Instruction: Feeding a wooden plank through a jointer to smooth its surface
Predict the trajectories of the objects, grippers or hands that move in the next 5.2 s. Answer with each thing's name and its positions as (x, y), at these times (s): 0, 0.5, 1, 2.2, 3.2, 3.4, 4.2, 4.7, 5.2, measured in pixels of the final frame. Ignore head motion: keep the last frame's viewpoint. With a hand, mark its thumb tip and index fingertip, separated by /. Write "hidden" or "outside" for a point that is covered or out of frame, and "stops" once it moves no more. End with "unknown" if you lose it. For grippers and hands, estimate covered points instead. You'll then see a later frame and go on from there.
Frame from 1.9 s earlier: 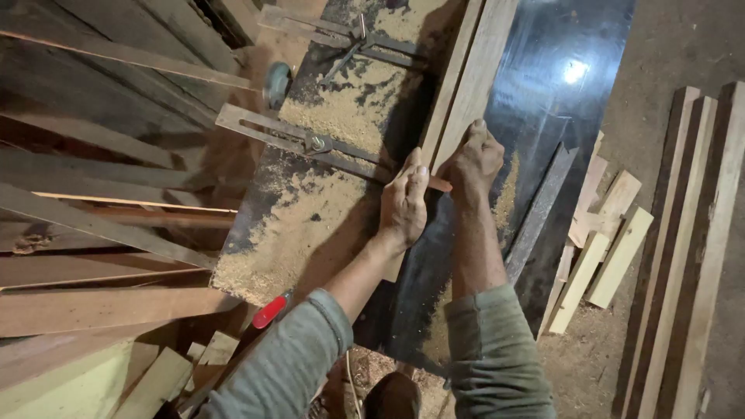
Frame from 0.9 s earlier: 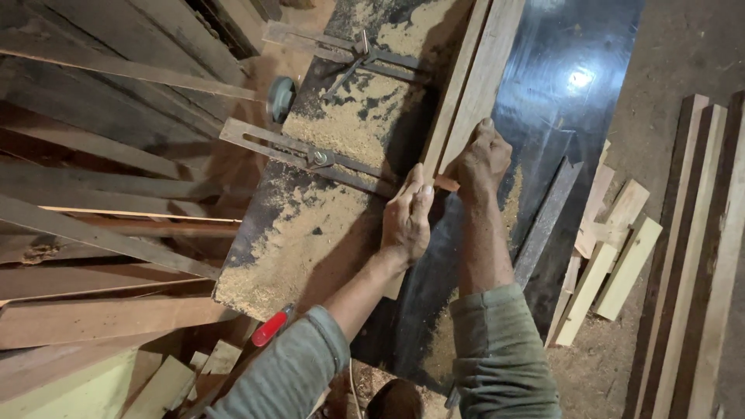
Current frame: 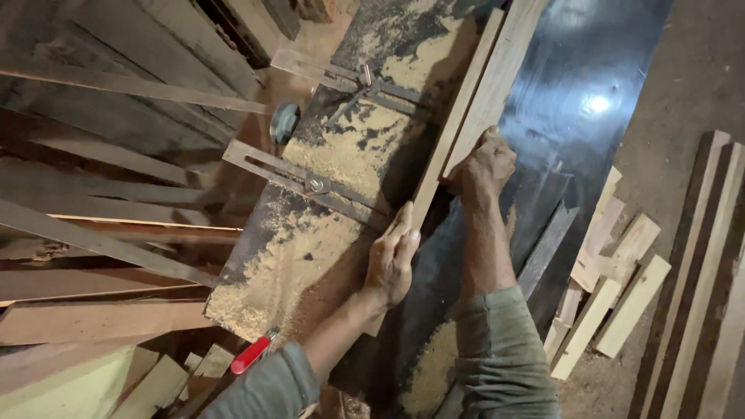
thick grooved wooden plank: (498, 72) outside (543, 2) outside (364, 405) (360, 416) (388, 351) (395, 334) (399, 322)
left hand: (414, 230)/(412, 203) (411, 229)/(410, 204) (411, 232)/(408, 206) outside (361, 396)/(355, 388) outside outside/(348, 414) outside/(353, 378) outside
right hand: (494, 131)/(479, 140) (526, 47)/(510, 67) (525, 71)/(547, 97) outside (381, 395)/(400, 367) (385, 398)/(403, 366) (409, 334)/(426, 312) (416, 311)/(432, 293) (420, 305)/(436, 284)

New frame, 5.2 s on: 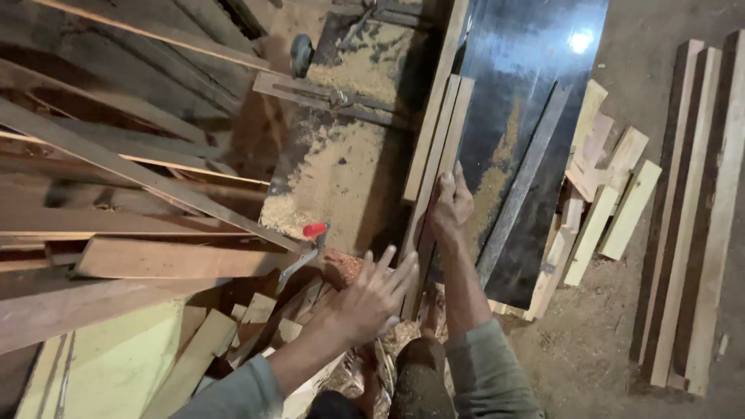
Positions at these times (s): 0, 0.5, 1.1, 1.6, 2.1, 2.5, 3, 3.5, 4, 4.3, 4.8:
thick grooved wooden plank: (433, 192) (435, 183) (441, 164) (442, 153) (446, 142) (445, 133) (448, 122) (456, 112) (459, 100) stops
left hand: (401, 323)/(417, 269) (407, 316)/(422, 261) (400, 299)/(418, 251) (401, 287)/(410, 251) (405, 275)/(410, 240) (408, 267)/(414, 232) (410, 254)/(419, 218) (415, 242)/(423, 207) (420, 232)/(428, 197) (418, 226)/(427, 190) (414, 215)/(438, 172)
right hand: (449, 177)/(458, 166) (449, 167)/(458, 157) (446, 158)/(458, 151) (437, 185)/(444, 180) (441, 174)/(446, 171) (443, 166)/(447, 165) (446, 155)/(450, 153) (450, 143)/(450, 142) (453, 135)/(449, 139) (453, 135)/(459, 135) (446, 167)/(449, 162)

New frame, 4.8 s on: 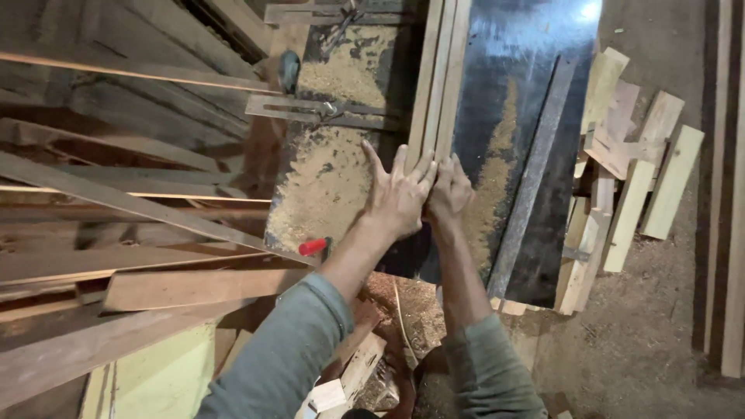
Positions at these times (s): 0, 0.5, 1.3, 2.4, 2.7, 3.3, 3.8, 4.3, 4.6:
thick grooved wooden plank: (446, 81) (446, 71) (448, 64) (455, 19) (456, 20) (458, 9) outside outside outside
left hand: (415, 214)/(436, 165) (418, 198)/(437, 153) (423, 171)/(438, 133) (431, 142)/(444, 111) (431, 139)/(441, 118) (433, 123)/(449, 86) (436, 110)/(440, 96) (438, 97)/(448, 76) (438, 93)/(443, 76)
right hand: (447, 158)/(452, 152) (451, 141)/(446, 141) (454, 120)/(444, 128) (455, 94)/(446, 99) (454, 87)/(446, 99) (458, 69)/(447, 86) (464, 60)/(454, 78) (464, 47)/(452, 64) (466, 41)/(452, 61)

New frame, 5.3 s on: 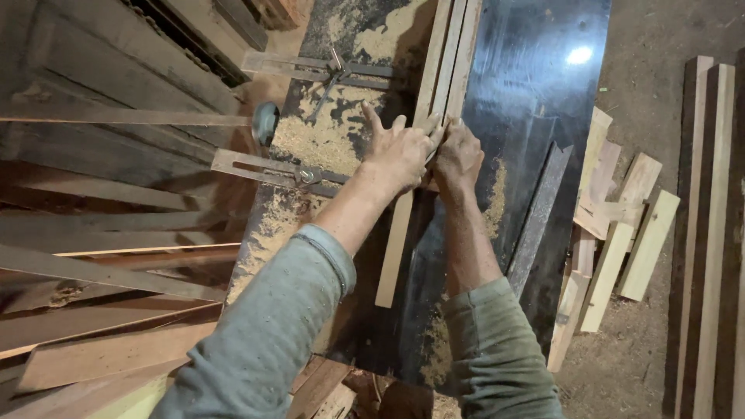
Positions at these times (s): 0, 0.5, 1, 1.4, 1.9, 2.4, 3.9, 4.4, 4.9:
thick grooved wooden plank: (458, 64) (467, 19) outside outside (680, 94) (713, 231) (632, 255) stops
narrow brown wooden plank: hidden hidden hidden hidden hidden hidden (389, 364) (398, 319) (404, 296)
left hand: (423, 171)/(441, 128) (433, 116)/(452, 75) (447, 38)/(449, 12) (430, 62)/(426, 23) (417, 181)/(420, 112) (534, 320)/(539, 268) outside outside outside
right hand: (455, 118)/(441, 131) (466, 65)/(450, 85) outside/(470, 22) (469, 15)/(485, 35) (702, 166)/(709, 186) (698, 282)/(707, 276) (383, 370)/(406, 348) (410, 313)/(422, 296) (415, 288)/(424, 274)

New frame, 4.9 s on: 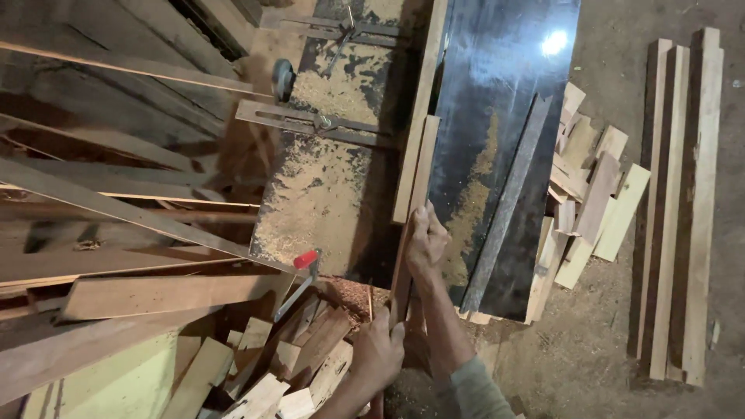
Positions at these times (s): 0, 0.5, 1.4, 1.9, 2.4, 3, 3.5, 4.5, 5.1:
narrow brown wooden plank: (411, 219) (415, 200) (419, 192) (421, 186) (424, 177) (424, 169) (423, 163) (424, 173) (427, 160)
long gray push stick: (506, 203) (506, 203) (506, 203) (506, 203) (506, 203) (506, 203) (506, 203) (466, 282) (471, 276)
left hand: (401, 324)/(392, 325) (403, 307)/(398, 308) (387, 341)/(400, 292) (390, 330)/(401, 296) (389, 325)/(401, 291) (392, 316)/(402, 279) (392, 311)/(403, 268) (396, 295)/(414, 235) (398, 282)/(415, 222)
right hand: (422, 208)/(427, 203) (424, 193)/(429, 189) (427, 184)/(426, 177) (431, 171)/(459, 163) (431, 166)/(461, 158) (431, 158)/(460, 150) (433, 149)/(464, 142) (472, 278)/(467, 261) (471, 280)/(464, 262)

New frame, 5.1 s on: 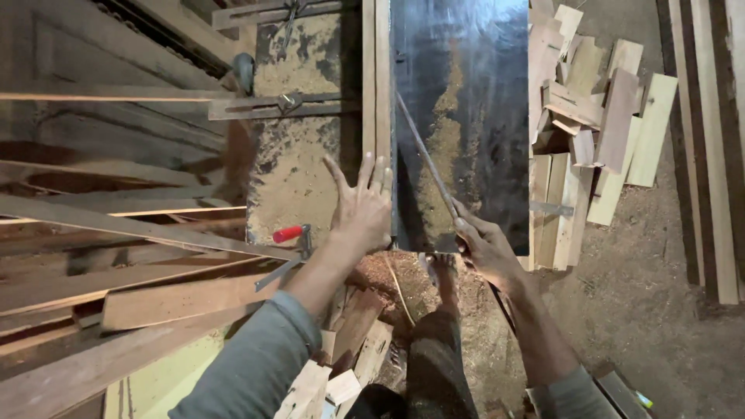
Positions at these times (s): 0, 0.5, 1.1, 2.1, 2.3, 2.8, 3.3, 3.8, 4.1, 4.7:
narrow brown wooden plank: (383, 107) (385, 104) (385, 96) (386, 87) (385, 85) (387, 81) (387, 79) (385, 73) (385, 75) (385, 67)
long gray push stick: (454, 215) (456, 210) (458, 209) (459, 206) (459, 205) (459, 199) (458, 206) (456, 201) (456, 200) (459, 189)
left hand: (383, 236)/(388, 173) (384, 231)/(390, 166) (383, 220)/(389, 158) (381, 208)/(387, 145) (384, 207)/(388, 141) (381, 198)/(388, 136) (388, 193)/(389, 128) (389, 190)/(389, 124) (391, 190)/(384, 135) (392, 178)/(387, 121)
right hand: (457, 220)/(448, 204) (458, 216)/(450, 198) (459, 218)/(449, 201) (463, 221)/(451, 203) (463, 216)/(451, 198) (460, 212)/(449, 199) (460, 222)/(449, 206) (457, 214)/(446, 197) (457, 212)/(443, 207) (459, 197)/(444, 194)

